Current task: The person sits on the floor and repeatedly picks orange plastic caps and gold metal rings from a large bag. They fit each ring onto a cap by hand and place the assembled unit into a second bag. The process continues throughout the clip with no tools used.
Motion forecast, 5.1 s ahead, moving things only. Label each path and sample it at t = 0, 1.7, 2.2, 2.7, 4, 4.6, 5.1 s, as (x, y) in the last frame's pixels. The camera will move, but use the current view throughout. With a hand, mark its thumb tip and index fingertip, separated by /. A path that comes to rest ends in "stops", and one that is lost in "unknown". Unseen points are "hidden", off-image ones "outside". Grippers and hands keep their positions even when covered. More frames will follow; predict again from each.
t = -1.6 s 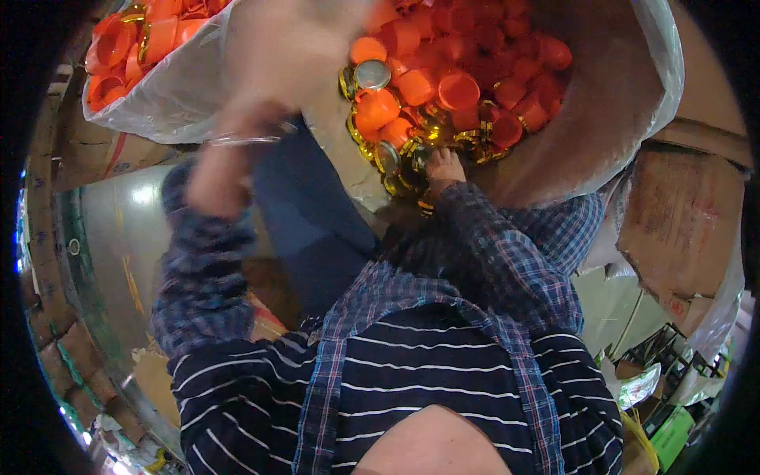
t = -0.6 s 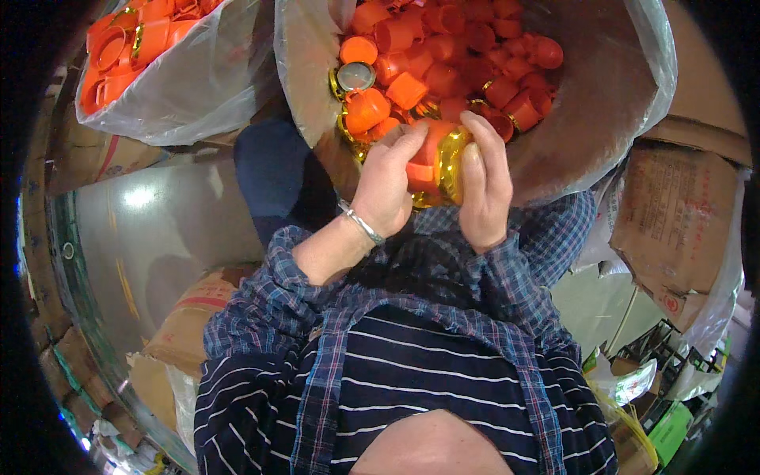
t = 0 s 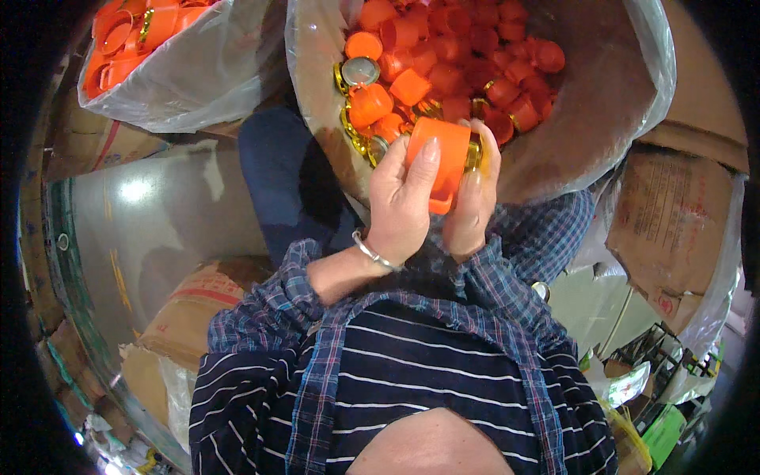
orange plastic cap: (437, 162) (384, 172) hidden hidden hidden hidden hidden
gold metal ring: (473, 154) (403, 171) hidden hidden hidden hidden hidden
orange plastic cap: (410, 87) (410, 87) (410, 87) (416, 93) (418, 132) (425, 175) (431, 182)
gold metal ring: hidden hidden hidden hidden (451, 125) (438, 185) (438, 191)
left hand: (432, 146)/(440, 147) (353, 125)/(380, 121) (260, 18)/outside (422, 104)/(402, 89) (403, 118)/(409, 119) (420, 136)/(430, 139) (441, 210)/(418, 158)
right hand: (467, 162)/(474, 123) (403, 173)/(422, 137) (431, 148)/(435, 146) (420, 152)/(424, 135) (439, 139)/(443, 101) (456, 137)/(428, 140) (445, 152)/(435, 144)

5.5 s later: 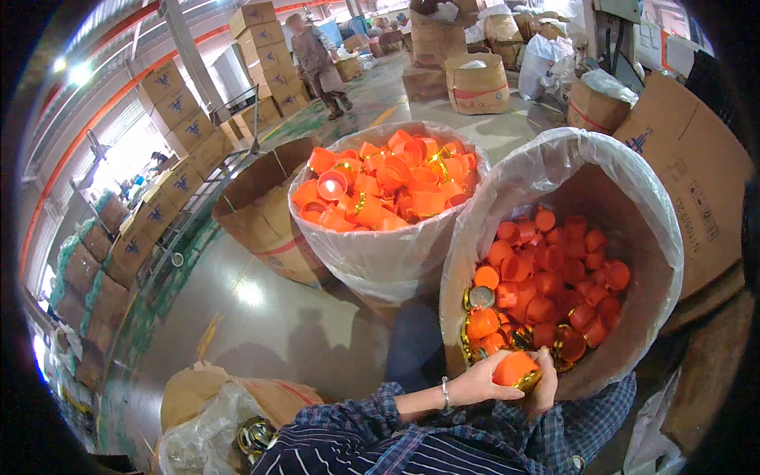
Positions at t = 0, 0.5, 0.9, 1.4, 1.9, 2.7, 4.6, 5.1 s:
orange plastic cap: (513, 369) (514, 354) (511, 342) (512, 341) (503, 359) hidden hidden hidden
gold metal ring: (528, 380) (534, 357) hidden hidden hidden hidden hidden hidden
left hand: (521, 396)/(519, 358) (516, 364)/(513, 346) (512, 346)/(512, 337) (522, 356)/(516, 342) (502, 350)/(504, 350) (415, 172)/(402, 159) (515, 367)/(530, 356) (517, 376)/(528, 363)
right hand: (546, 348)/(527, 354) (531, 356)/(538, 343) (527, 344)/(532, 330) (533, 336)/(523, 325) (517, 350)/(525, 341) (476, 359)/(483, 353) (510, 387)/(544, 336) (514, 378)/(536, 347)

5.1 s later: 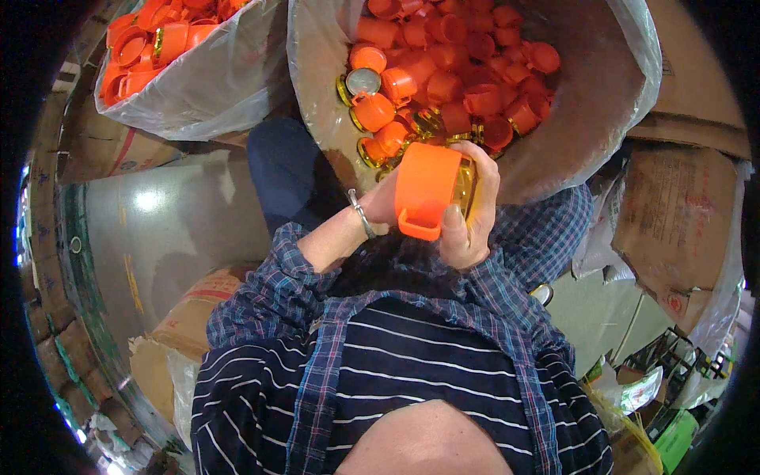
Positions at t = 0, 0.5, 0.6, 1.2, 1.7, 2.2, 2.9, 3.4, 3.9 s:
orange plastic cap: (426, 188) (435, 166) (446, 178) (440, 193) (423, 191) (420, 179) (396, 189) (379, 172) hidden
gold metal ring: (464, 188) (457, 184) (461, 200) (449, 219) (443, 191) (439, 174) (415, 191) (401, 170) hidden
left hand: (444, 187)/(454, 165) (453, 194)/(433, 141) (457, 212)/(440, 149) (454, 224)/(447, 164) (442, 159)/(438, 144) (421, 144)/(425, 141) (396, 144)/(409, 143) (373, 129)/(386, 124) outside
right hand: (443, 199)/(465, 143) (478, 162)/(473, 136) (493, 153)/(470, 143) (457, 170)/(453, 160) (430, 186)/(456, 145) (432, 174)/(441, 142) (399, 195)/(417, 155) (378, 183)/(410, 133) (473, 114)/(479, 102)

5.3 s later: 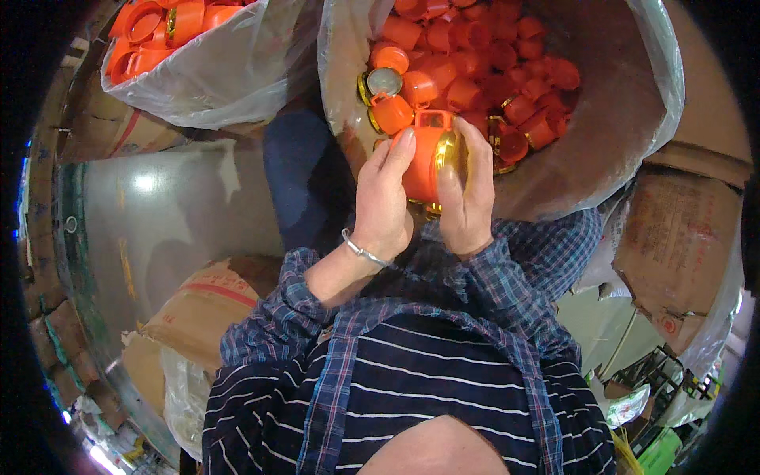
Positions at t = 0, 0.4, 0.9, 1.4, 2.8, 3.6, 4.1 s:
orange plastic cap: (423, 160) (420, 162) (449, 166) (453, 189) (444, 177) hidden hidden
gold metal ring: (449, 164) (449, 168) (470, 184) (465, 214) (472, 181) hidden hidden
left hand: (400, 133)/(418, 129) (409, 143)/(420, 137) (470, 211)/(440, 145) (467, 227)/(451, 172) (452, 187)/(453, 168) unknown
right hand: (440, 168)/(460, 126) (425, 183)/(457, 133) (497, 149)/(467, 138) (474, 162)/(456, 161) (487, 150)/(455, 147) (443, 157)/(443, 159) (443, 174)/(450, 169)

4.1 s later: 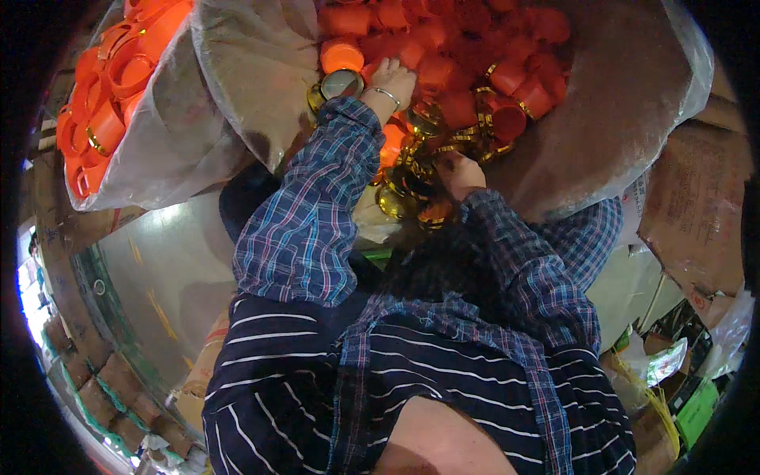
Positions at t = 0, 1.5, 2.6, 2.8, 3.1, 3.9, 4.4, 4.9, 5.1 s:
orange plastic cap: hidden (399, 179) (395, 197) (400, 206) (425, 233) (443, 244) (431, 214) (427, 205) (420, 210)
gold metal ring: hidden (440, 140) (431, 189) (429, 195) (453, 244) (469, 259) (461, 232) (452, 207) (449, 197)
left hand: (402, 94)/(405, 79) (364, 153)/(382, 139) (407, 175)/(400, 150) (400, 171)/(397, 149) (444, 224)/(444, 195) (468, 282)/(439, 214) (434, 202)/(435, 186) (421, 196)/(430, 183) (405, 172)/(421, 166)
right hand: (436, 166)/(444, 157) (453, 155)/(469, 141) (416, 203)/(437, 149) (448, 163)/(465, 127) (448, 189)/(430, 174) (474, 199)/(438, 199) (455, 194)/(458, 167) (463, 188)/(450, 160) (454, 196)/(452, 156)

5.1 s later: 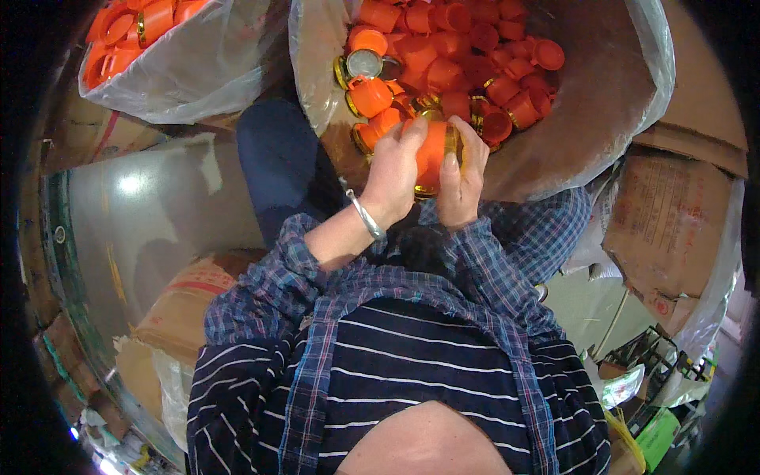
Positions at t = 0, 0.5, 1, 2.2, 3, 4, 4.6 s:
orange plastic cap: (370, 97) (370, 97) (370, 97) (370, 97) (375, 101) (431, 138) (449, 133)
gold metal ring: hidden hidden hidden (429, 122) (435, 119) (460, 138) (479, 131)
left hand: (421, 122)/(431, 125) (426, 125)/(434, 129) (425, 139)/(435, 133) unknown
right hand: (460, 144)/(459, 119) (449, 150)/(461, 119) (450, 153)/(453, 121) (420, 131)/(440, 120) (420, 119)/(440, 114) (441, 132)/(454, 111) (475, 133)/(464, 115)

